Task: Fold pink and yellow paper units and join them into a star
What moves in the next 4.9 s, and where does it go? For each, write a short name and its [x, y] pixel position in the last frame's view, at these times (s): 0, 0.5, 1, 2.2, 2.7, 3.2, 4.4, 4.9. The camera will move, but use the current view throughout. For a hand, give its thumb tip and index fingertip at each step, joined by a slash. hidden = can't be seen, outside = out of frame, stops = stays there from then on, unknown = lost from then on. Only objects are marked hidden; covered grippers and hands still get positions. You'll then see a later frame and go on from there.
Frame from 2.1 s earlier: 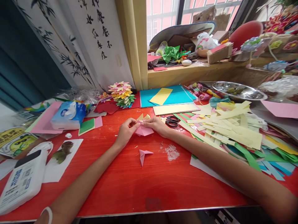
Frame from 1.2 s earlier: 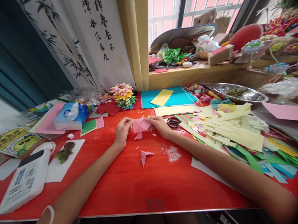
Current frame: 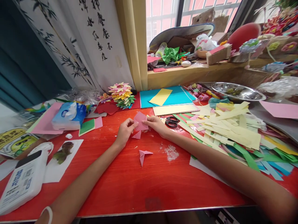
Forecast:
pink paper folded into a triangular unit: [141, 122] [141, 124] [142, 124] [145, 127] [144, 127] [143, 125] [144, 125] [139, 124]
left hand: [139, 123]/[136, 126] [137, 122]/[135, 126] [136, 122]/[138, 122] [137, 123]/[140, 121] [139, 123]/[139, 123] [139, 123]/[138, 121] [138, 123]/[138, 126] [137, 123]/[136, 121]
right hand: [142, 122]/[143, 126] [143, 120]/[142, 125] [144, 119]/[141, 122] [147, 119]/[143, 118] [145, 120]/[142, 120] [143, 121]/[141, 121] [144, 120]/[144, 124] [143, 123]/[140, 121]

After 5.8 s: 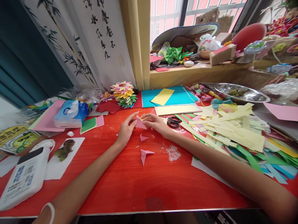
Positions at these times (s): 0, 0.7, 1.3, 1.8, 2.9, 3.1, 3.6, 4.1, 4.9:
left hand: [138, 121]/[138, 113] [139, 122]/[141, 122] [140, 122]/[140, 120] [140, 123]/[140, 121] [140, 122]/[141, 120] [140, 123]/[142, 122] [141, 123]/[142, 123] [141, 124]/[140, 119] [143, 124]/[145, 119]
right hand: [144, 123]/[141, 120] [144, 120]/[145, 124] [144, 121]/[143, 118] [145, 122]/[145, 120] [146, 121]/[143, 118] [147, 121]/[143, 119] [144, 122]/[142, 123] [145, 120]/[143, 115] [143, 123]/[143, 126]

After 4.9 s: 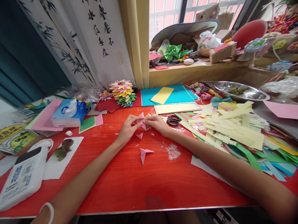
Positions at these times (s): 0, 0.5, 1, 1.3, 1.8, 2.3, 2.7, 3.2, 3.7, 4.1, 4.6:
pink paper folded into a triangular unit: [142, 121] [141, 122] [140, 121] [140, 123] [137, 127] [138, 126] [139, 123] [136, 121] stops
yellow folded paper unit: hidden hidden hidden hidden [163, 120] [163, 120] [163, 120] [163, 120] [163, 119] [159, 108] [144, 120]
left hand: [142, 123]/[144, 118] [143, 124]/[145, 116] [140, 120]/[141, 120] [141, 121]/[140, 124] [139, 122]/[139, 127] [138, 119]/[139, 126] [139, 120]/[139, 126] [136, 118]/[135, 122] [136, 117]/[136, 123] [136, 119]/[137, 122] [137, 119]/[137, 120]
right hand: [142, 122]/[143, 125] [143, 122]/[143, 126] [142, 121]/[140, 122] [141, 122]/[143, 129] [141, 127]/[145, 134] [141, 126]/[145, 132] [141, 124]/[145, 130] [140, 123]/[143, 128] [162, 121]/[165, 117] [158, 106]/[159, 106] [145, 121]/[147, 119]

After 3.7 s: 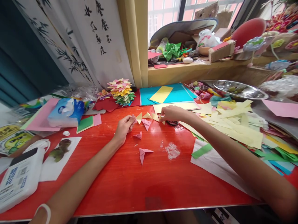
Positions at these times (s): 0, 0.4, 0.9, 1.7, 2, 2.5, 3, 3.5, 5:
pink paper folded into a triangular unit: [133, 119] [134, 120] [135, 119] [140, 119] [138, 119] stops
yellow folded paper unit: [162, 119] [158, 107] [143, 119] stops
left hand: [135, 117]/[135, 123] [135, 118]/[136, 122] [136, 119]/[136, 119] [140, 122]/[141, 121] [139, 121]/[139, 120] [138, 120]/[136, 118] [138, 120]/[137, 119] [139, 121]/[137, 120] [141, 122]/[138, 123]
right hand: [162, 120]/[164, 116] [157, 106]/[158, 106] [144, 121]/[146, 118] [143, 120]/[145, 126] [145, 117]/[146, 115] [145, 119]/[144, 118] stops

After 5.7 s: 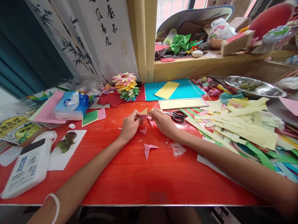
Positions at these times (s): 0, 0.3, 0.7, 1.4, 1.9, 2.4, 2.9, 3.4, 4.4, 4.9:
yellow folded paper unit: [149, 114] [152, 113] [152, 112] [152, 113] [152, 113] [145, 113] [141, 110] [150, 113] [152, 114] [152, 115]
left hand: [145, 117]/[144, 118] [145, 118]/[144, 119] [144, 115]/[144, 114] [146, 117]/[148, 118] [147, 117]/[148, 119] [144, 115]/[142, 118] [143, 113]/[142, 112] [148, 118]/[145, 112] [145, 115]/[147, 118] [147, 116]/[147, 120]
right hand: [153, 117]/[147, 116] [153, 117]/[147, 118] [151, 112]/[152, 118] [151, 114]/[155, 124] [149, 114]/[153, 124] [156, 107]/[156, 118] [158, 108]/[156, 107] [152, 112]/[152, 115] [151, 115]/[153, 122] [149, 116]/[152, 123]

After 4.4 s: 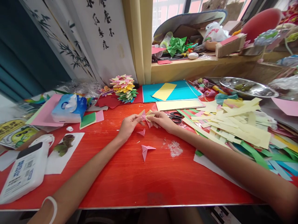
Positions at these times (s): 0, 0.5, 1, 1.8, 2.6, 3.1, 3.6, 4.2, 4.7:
pink paper folded into a triangular unit: [143, 118] [143, 118] [133, 114] [133, 114] [135, 117] stops
yellow folded paper unit: [149, 116] [148, 117] [141, 117] [142, 124] stops
pink folded paper unit: [149, 124] [149, 124] [149, 124] [150, 120] [153, 114] [150, 113] stops
left hand: [143, 117]/[145, 119] [144, 118]/[145, 121] [136, 113]/[137, 117] [137, 114]/[136, 118] [142, 118]/[141, 113] stops
right hand: [148, 116]/[150, 123] [147, 118]/[149, 124] [147, 119]/[147, 117] [148, 124]/[147, 120] [152, 112]/[147, 113] [149, 115]/[147, 115] [149, 116]/[147, 115] [150, 116]/[146, 115] [151, 115]/[148, 118]

